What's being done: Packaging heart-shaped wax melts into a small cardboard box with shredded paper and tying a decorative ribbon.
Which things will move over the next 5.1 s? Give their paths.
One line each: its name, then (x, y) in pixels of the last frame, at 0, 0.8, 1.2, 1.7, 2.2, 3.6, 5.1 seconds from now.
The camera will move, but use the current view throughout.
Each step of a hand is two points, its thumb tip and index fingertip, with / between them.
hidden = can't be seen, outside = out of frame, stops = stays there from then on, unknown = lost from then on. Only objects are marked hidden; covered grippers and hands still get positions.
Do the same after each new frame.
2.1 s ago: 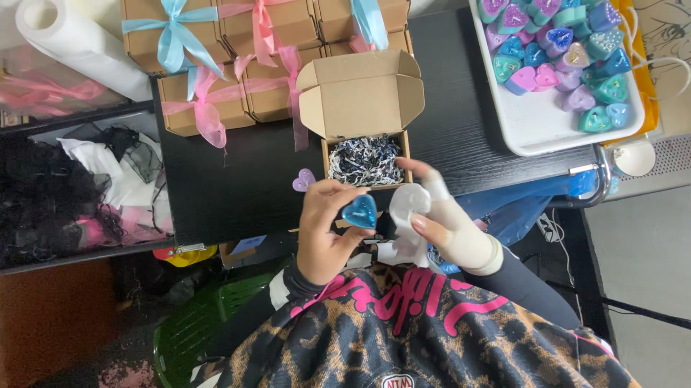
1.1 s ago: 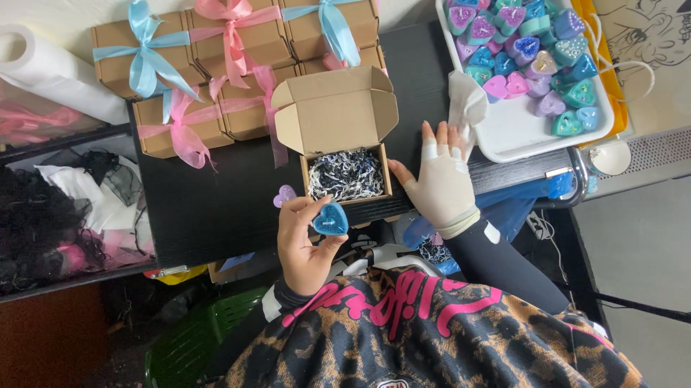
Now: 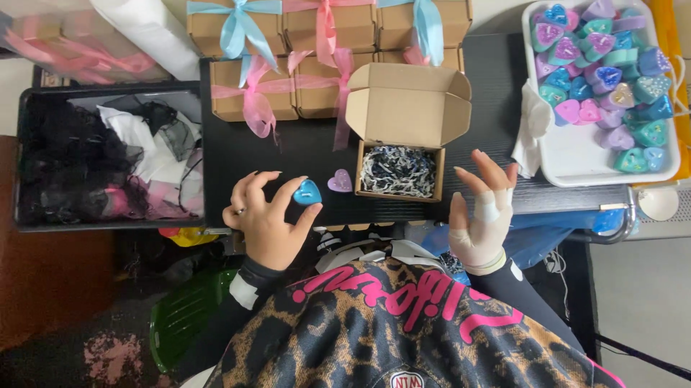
blue heart-shaped wax melt: (307, 193) (316, 195) (316, 195) (316, 195) (316, 195) (316, 195) (350, 214)
black organza drawstring pouch: hidden hidden (125, 177) (146, 181) (153, 154) (297, 219) (320, 211)
left hand: (321, 205)/(304, 181) (203, 182)/(195, 175) (155, 190)/(149, 184) (119, 180)/(111, 164) (140, 179)/(128, 156) (239, 225)/(263, 174) (326, 228)/(322, 200)
right hand: (455, 197)/(455, 172) (390, 192)/(382, 191) (395, 186)/(387, 188) (396, 182)/(389, 184) (392, 184)/(386, 186) (321, 257)/(337, 248) (339, 238)/(347, 196)

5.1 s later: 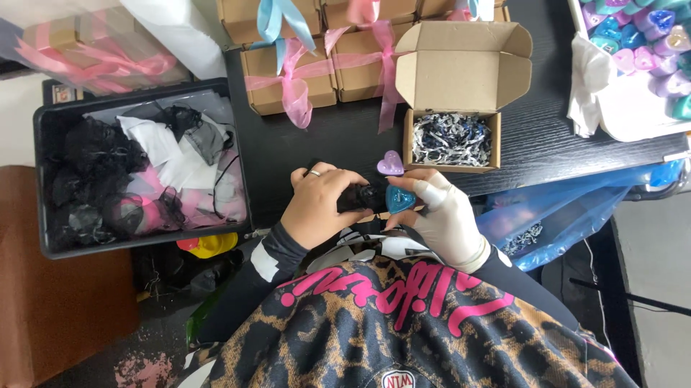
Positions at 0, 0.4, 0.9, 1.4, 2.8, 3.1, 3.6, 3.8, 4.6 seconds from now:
blue heart-shaped wax melt: (398, 198) (391, 197) (356, 201) (352, 202) (356, 202) (353, 209) (380, 216) (419, 219) (490, 114)
black organza drawstring pouch: (362, 198) (362, 203) (362, 201) (365, 197) (366, 201) (364, 209) (393, 211) (419, 218) (493, 114)
left hand: (369, 215)/(363, 187) (373, 224)/(369, 190) (368, 219)/(365, 183) (373, 213)/(369, 175) (369, 213)/(362, 191) (372, 219)/(358, 197) (392, 221)/(382, 199) (426, 227)/(422, 199) (442, 176)/(434, 154)
right hand: (386, 224)/(394, 180) (389, 216)/(394, 181) (367, 225)/(373, 189) (365, 203)/(377, 191) (472, 183)/(478, 166) (466, 188)/(481, 177) (456, 218)/(464, 203) (439, 230)/(431, 195) (485, 125)/(492, 92)

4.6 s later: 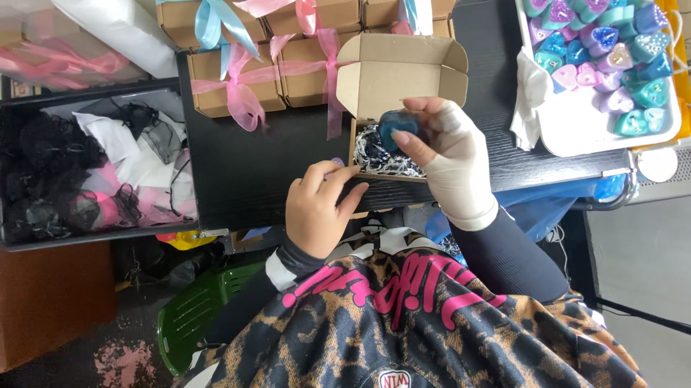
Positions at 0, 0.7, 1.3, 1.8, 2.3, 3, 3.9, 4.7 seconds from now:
blue heart-shaped wax melt: (397, 129) (377, 157) (377, 158) (380, 159) (376, 156) (374, 149) stops
purple heart-shaped wax melt: (337, 163) (337, 163) (337, 163) (337, 163) (337, 170) (327, 172) (390, 216) hidden
black organza drawstring pouch: (401, 129) (377, 156) (377, 158) (380, 159) (377, 156) (377, 148) stops
black organza drawstring pouch: hidden hidden hidden hidden hidden hidden (326, 189) (353, 207)
left hand: (364, 187)/(353, 166) (361, 188)/(363, 179) (363, 188)/(363, 178) (360, 188)/(362, 179) (331, 178)/(329, 167) (346, 185)/(324, 155) (260, 218)/(266, 153) (262, 198)/(268, 174)
right hand: (398, 139)/(405, 106) (379, 170)/(375, 147) (385, 170)/(368, 144) (392, 163)/(371, 144) (391, 163)/(376, 142) (406, 162)/(394, 143) (386, 234)/(361, 207) (397, 205)/(394, 192)

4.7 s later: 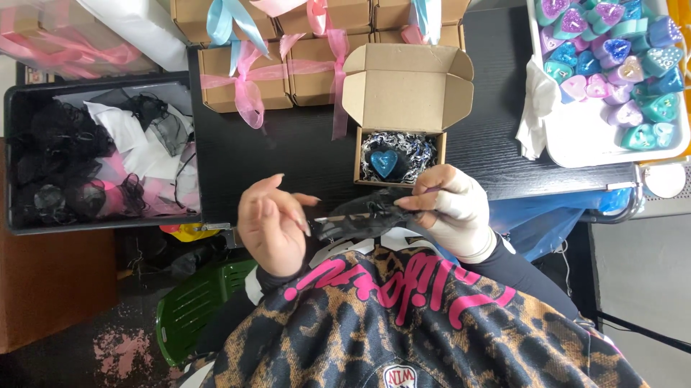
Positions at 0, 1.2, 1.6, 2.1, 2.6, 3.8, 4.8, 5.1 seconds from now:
purple heart-shaped wax melt: hidden hidden (408, 215) (381, 210) (367, 207) (347, 199) (353, 201) (346, 204)
black organza drawstring pouch: (362, 216) (363, 219) (347, 203) (357, 205) (362, 207) (352, 196) (360, 197) (351, 201)
left hand: (272, 202)/(279, 178) (367, 252)/(390, 190) (346, 220)/(349, 187) (369, 225)/(360, 192) (375, 225)/(360, 193) (364, 208)/(355, 175) (373, 212)/(370, 177) (369, 201)/(372, 176)
right hand: (405, 215)/(403, 203) (400, 218)/(388, 204) (403, 229)/(395, 196) (373, 234)/(387, 196) (363, 231)/(369, 191) (363, 213)/(378, 210) (378, 213)/(376, 198) (384, 220)/(364, 208)

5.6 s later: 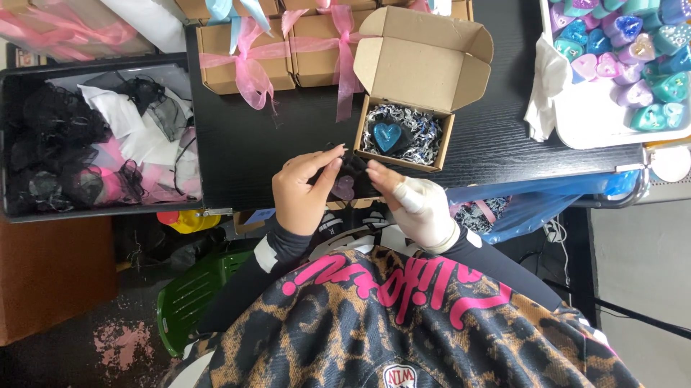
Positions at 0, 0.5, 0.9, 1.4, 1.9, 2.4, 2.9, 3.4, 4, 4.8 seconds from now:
purple heart-shaped wax melt: (343, 189) (343, 187) (345, 184) (346, 187) (367, 193) (433, 145) (406, 163) stops
black organza drawstring pouch: (350, 177) (350, 181) (353, 180) (351, 181) (371, 191) (432, 143) (407, 161) stops
left hand: (337, 162)/(339, 147) (316, 141)/(315, 133) (341, 177)/(281, 121) (356, 203)/(329, 145) (377, 200)/(356, 162) (398, 176)/(377, 148) (367, 183)/(366, 180) (368, 183)/(367, 179) (370, 185)/(369, 180) (371, 186)/(373, 181)
right hand: (380, 190)/(370, 173) (407, 196)/(406, 175) (381, 202)/(390, 171) (363, 181)/(384, 181) (381, 195)/(381, 167) (426, 154)/(447, 139) (404, 166)/(418, 146) (404, 171)/(407, 144) (405, 184)/(402, 142) (403, 180)/(399, 144)

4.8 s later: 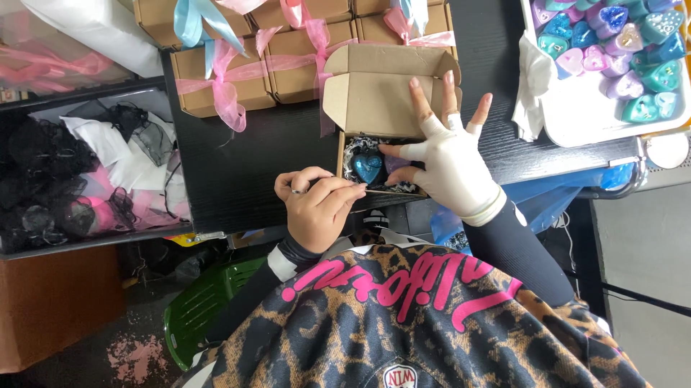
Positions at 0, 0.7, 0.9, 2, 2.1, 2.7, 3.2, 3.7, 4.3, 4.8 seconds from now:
blue heart-shaped wax melt: (367, 167) (367, 167) (367, 167) (368, 178) (368, 183) (366, 190) (366, 196) (369, 197) (370, 204) hidden
purple heart-shaped wax melt: (395, 164) (401, 166) (401, 166) (404, 169) (406, 174) (407, 190) (406, 193) (409, 193) (408, 203) hidden
black organza drawstring pouch: (368, 167) (368, 167) (368, 167) (368, 177) (368, 182) (366, 188) (366, 194) (369, 196) (370, 204) hidden
black organza drawstring pouch: (396, 164) (402, 163) (402, 163) (405, 168) (407, 173) (408, 188) (407, 190) (410, 192) (408, 203) hidden
small cardboard box with shredded paper: (382, 165) (382, 165) (382, 165) (386, 172) (388, 178) (387, 196) (388, 200) (390, 202) (391, 206) (379, 198)
left hand: (360, 194)/(361, 189) (390, 193)/(374, 159) (389, 182)/(368, 149) (376, 207)/(311, 123) (378, 213)/(318, 129) (375, 221)/(341, 143) (376, 222)/(354, 157) (376, 226)/(357, 159) (376, 229)/(358, 160) (362, 211)/(346, 179)
right hand: (393, 184)/(386, 148) (411, 198)/(425, 177) (411, 199)/(414, 189) (462, 146)/(435, 93) (476, 136)/(435, 102) (458, 187)/(439, 147) (441, 187)/(425, 151) (452, 188)/(425, 152) (449, 200)/(427, 168) (432, 241)/(417, 186)

